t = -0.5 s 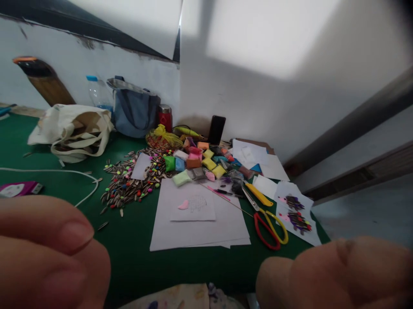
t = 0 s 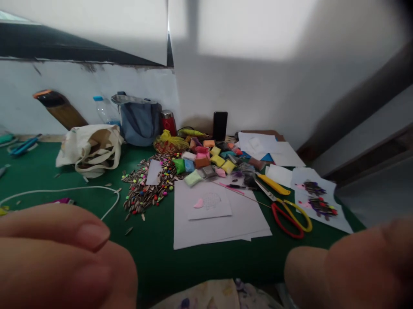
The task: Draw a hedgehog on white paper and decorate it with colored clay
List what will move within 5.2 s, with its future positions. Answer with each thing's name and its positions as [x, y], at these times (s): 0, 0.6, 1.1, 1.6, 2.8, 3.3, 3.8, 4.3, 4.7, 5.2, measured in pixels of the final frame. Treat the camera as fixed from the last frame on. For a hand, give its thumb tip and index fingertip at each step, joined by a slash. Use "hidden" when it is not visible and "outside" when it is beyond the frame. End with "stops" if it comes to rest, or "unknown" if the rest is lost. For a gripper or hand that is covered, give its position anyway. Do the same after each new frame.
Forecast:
black clay packet: [250, 181] [250, 181] [250, 181] [250, 181] [212, 189] [214, 191] [214, 197] [216, 199] [216, 200] [215, 203]

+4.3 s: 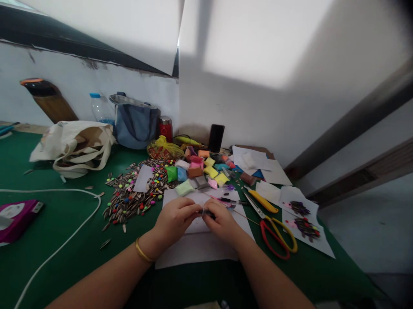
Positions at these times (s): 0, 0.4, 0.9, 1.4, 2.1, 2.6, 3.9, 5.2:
black clay packet: [207, 213] [208, 214] [207, 217] [204, 216] [204, 218] hidden [231, 193] [231, 192]
tiny black clay ball: hidden hidden hidden hidden hidden hidden [192, 201] [197, 209]
left hand: [199, 213]/[202, 209] [198, 212]/[200, 214] [198, 213]/[198, 217] [197, 211]/[196, 217] [196, 213]/[196, 216] [196, 215]/[196, 219] [191, 203]/[194, 199] [199, 211]/[197, 214]
right hand: [205, 214]/[204, 218] [203, 214]/[206, 219] [204, 216]/[204, 221] [200, 218]/[200, 217] [200, 218]/[198, 216] [200, 217]/[201, 221] [226, 193]/[226, 187] [200, 211]/[195, 208]

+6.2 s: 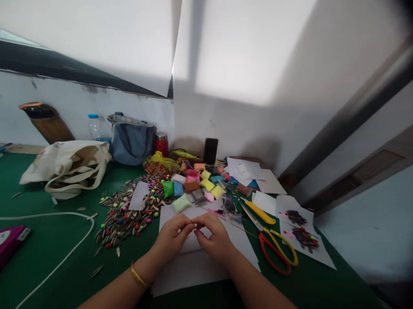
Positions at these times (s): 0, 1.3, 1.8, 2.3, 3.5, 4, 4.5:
tiny black clay ball: [195, 226] [186, 216] [188, 223] [185, 217] [190, 231] stops
left hand: [194, 225]/[193, 232] [185, 216]/[183, 219] [184, 226]/[190, 224] [183, 221]/[183, 222] [189, 231]/[190, 231] stops
right hand: [198, 231]/[191, 225] [209, 219]/[203, 215] [203, 226]/[198, 223] stops

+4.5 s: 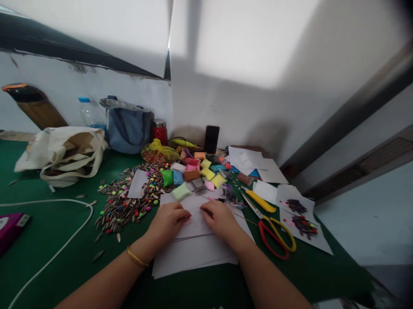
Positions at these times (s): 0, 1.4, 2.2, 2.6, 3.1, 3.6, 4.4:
black clay packet: [229, 193] [229, 193] [239, 190] [208, 204] [225, 197] [229, 195] [229, 195]
dark brown clay packet: [245, 179] [245, 179] [245, 179] [245, 179] [245, 179] [238, 175] [204, 202]
left hand: [186, 218]/[191, 217] [180, 214]/[185, 212] [180, 212]/[185, 209] [184, 211]/[186, 207] [184, 211]/[185, 206] [183, 209]/[184, 207] [196, 214]/[197, 201]
right hand: [205, 212]/[200, 209] [211, 205]/[204, 201] [238, 189]/[237, 187] [212, 204]/[209, 201] [227, 194]/[223, 190] [236, 176]/[235, 170] [201, 209]/[201, 200]

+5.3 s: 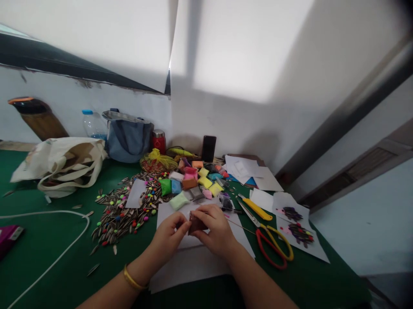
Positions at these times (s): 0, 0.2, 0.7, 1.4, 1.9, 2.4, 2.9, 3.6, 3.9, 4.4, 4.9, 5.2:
dark brown clay packet: [197, 222] [196, 222] [191, 217] [190, 217] [188, 216] [190, 216] [189, 216] [191, 216] stops
left hand: [191, 222]/[188, 230] [190, 219]/[186, 229] [192, 226]/[186, 234] [192, 229]/[189, 237] [193, 229]/[190, 234] [192, 230]/[190, 236] [192, 230]/[190, 235] [192, 229]/[191, 234] [189, 232]/[188, 236] [190, 231]/[188, 239] [188, 233]/[187, 243] [188, 229]/[187, 233]
right hand: [191, 232]/[191, 213] [191, 232]/[190, 213] [190, 240]/[193, 230] [193, 231]/[193, 236] [195, 229]/[194, 231] [190, 234]/[194, 233] [196, 229]/[196, 233] [199, 232]/[197, 234] [198, 233]/[196, 235] [196, 231]/[195, 234] [202, 227]/[200, 231] [197, 231]/[195, 235]

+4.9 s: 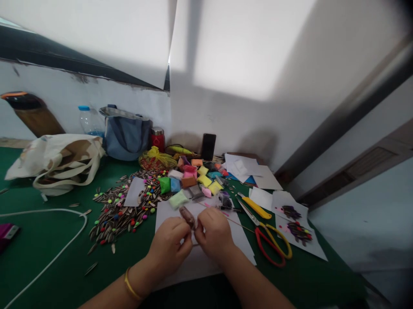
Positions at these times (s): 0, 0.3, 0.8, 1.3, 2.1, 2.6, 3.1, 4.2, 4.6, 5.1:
dark brown clay packet: [188, 217] [191, 218] [196, 226] [196, 225] [198, 231] [198, 235] [198, 234] [197, 225] stops
left hand: [187, 232]/[186, 242] [187, 228]/[186, 232] [190, 222]/[188, 232] [189, 225]/[191, 221] [191, 232]/[195, 229] [191, 234]/[193, 235] [191, 236]/[196, 235] [189, 226]/[190, 220] [190, 224]/[189, 225] [188, 224]/[187, 226]
right hand: [201, 226]/[199, 230] [196, 230]/[194, 235] [184, 249]/[188, 210] [187, 237]/[190, 217] [186, 250]/[189, 233] [187, 252]/[190, 241] [189, 250]/[191, 240] [192, 228]/[193, 224] stops

